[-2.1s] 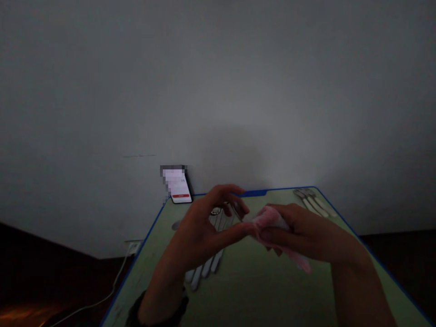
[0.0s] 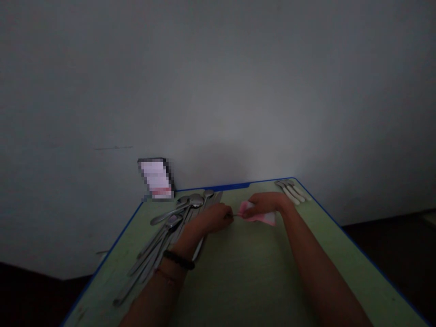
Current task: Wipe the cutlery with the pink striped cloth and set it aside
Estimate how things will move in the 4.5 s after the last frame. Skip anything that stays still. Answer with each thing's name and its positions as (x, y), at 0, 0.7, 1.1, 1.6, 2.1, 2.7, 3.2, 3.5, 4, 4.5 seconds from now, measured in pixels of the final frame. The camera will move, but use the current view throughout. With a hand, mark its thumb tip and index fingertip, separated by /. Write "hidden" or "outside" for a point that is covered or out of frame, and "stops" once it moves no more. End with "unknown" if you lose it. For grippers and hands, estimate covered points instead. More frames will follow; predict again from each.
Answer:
pink striped cloth: (258, 215) (253, 214) (252, 214) (251, 213) (250, 214) (251, 213) (253, 208) (253, 208) (254, 208) (256, 207)
round-bowled steel spoon: (240, 215) (238, 209) (237, 210) (236, 209) (236, 210) (236, 209) (241, 200) (237, 198) stops
left hand: (232, 220)/(233, 221) (225, 210)/(229, 200) (232, 203)/(232, 206) (232, 203)/(230, 203) (232, 205)/(227, 206) (230, 202)/(229, 202) (239, 199)/(237, 193) (227, 190)/(225, 188) (229, 192)/(226, 191) (223, 190)/(216, 181)
right hand: (243, 217)/(255, 218) (242, 212)/(248, 217) (240, 212)/(246, 217) (239, 212)/(246, 216) (240, 213)/(245, 216) (240, 211)/(246, 215) (244, 202)/(247, 208) (243, 203)/(247, 210) (244, 201)/(247, 208) (247, 200)/(247, 204)

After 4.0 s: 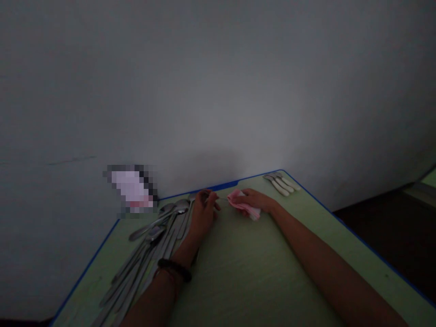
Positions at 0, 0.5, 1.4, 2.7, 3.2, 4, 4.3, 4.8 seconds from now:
left hand: (214, 194)/(212, 193) (208, 192)/(201, 184) (217, 196)/(219, 196) (209, 194)/(214, 197) (218, 196)/(219, 193) unknown
right hand: (232, 201)/(236, 208) (235, 199)/(237, 204) (232, 204)/(236, 209) (235, 202)/(235, 207) (236, 203)/(236, 210) (238, 191)/(236, 197) (238, 197)/(236, 202) (237, 200)/(234, 204)

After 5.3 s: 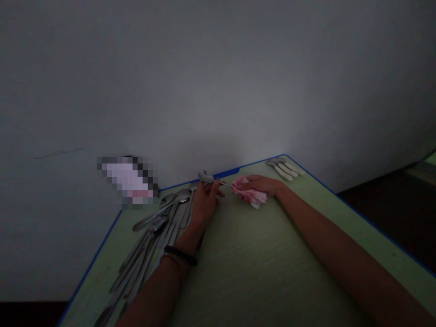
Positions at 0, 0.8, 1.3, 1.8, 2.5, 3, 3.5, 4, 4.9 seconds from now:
pink striped cloth: (249, 193) (248, 194) (246, 173) (240, 171) (236, 181) (241, 173) (241, 175) (243, 172) (237, 175)
round-bowled steel spoon: (227, 184) (207, 181) (211, 178) (223, 182) (228, 196) (234, 188) (234, 190) (235, 189) (231, 192)
left hand: (219, 183)/(216, 182) (220, 184)/(218, 181) (219, 186)/(223, 193) (223, 192)/(227, 197) (231, 198)/(233, 202) (233, 198)/(234, 203) (233, 200)/(231, 207) (234, 199)/(232, 208) (232, 200)/(229, 214)
right hand: (237, 189)/(235, 194) (236, 189)/(236, 196) (251, 159)/(241, 163) (249, 166)/(246, 167) (239, 177)/(237, 173) (245, 166)/(242, 167) (242, 169)/(238, 169) (245, 164)/(239, 171) (241, 168)/(239, 168)

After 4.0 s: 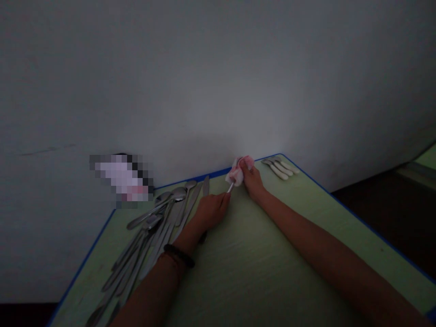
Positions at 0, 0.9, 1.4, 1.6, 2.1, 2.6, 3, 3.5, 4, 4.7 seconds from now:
left hand: (229, 196)/(227, 206) (227, 198)/(224, 211) (228, 196)/(225, 210) (228, 196)/(224, 211) (229, 196)/(226, 208) (231, 198)/(224, 213) (229, 197)/(225, 210) (230, 197)/(225, 211) (229, 194)/(220, 213) (233, 202)/(223, 215)

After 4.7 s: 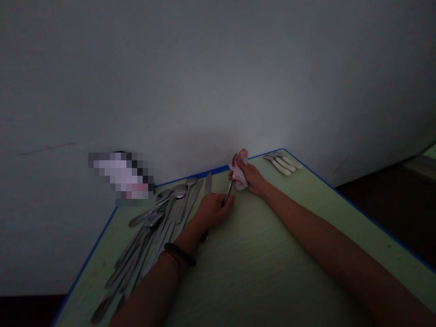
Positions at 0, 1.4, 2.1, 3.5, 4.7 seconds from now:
pink striped cloth: (239, 170) hidden (239, 167) (245, 169) (226, 179)
round-bowled steel spoon: (230, 186) (231, 187) (228, 184) (235, 181) (224, 173)
left hand: (234, 199)/(225, 212) (235, 197)/(230, 208) (229, 193)/(229, 183) (231, 197)/(230, 203) (225, 191)/(227, 202)

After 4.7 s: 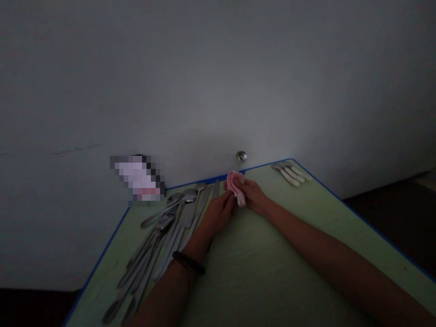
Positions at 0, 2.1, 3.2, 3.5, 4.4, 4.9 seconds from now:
pink striped cloth: (236, 186) (243, 190) (254, 207) stops
round-bowled steel spoon: (234, 180) (227, 179) (235, 184) (239, 178) (278, 181) (278, 180)
left hand: (235, 198)/(236, 209) (224, 191)/(229, 196) (237, 201)/(244, 195) (240, 209)/(245, 207) (239, 207)/(248, 199) (240, 207)/(248, 200)
right hand: (236, 179)/(231, 182) (248, 167)/(237, 174) (238, 177)/(234, 183) (246, 169)/(241, 173) (277, 181)/(277, 180) (279, 184)/(280, 185)

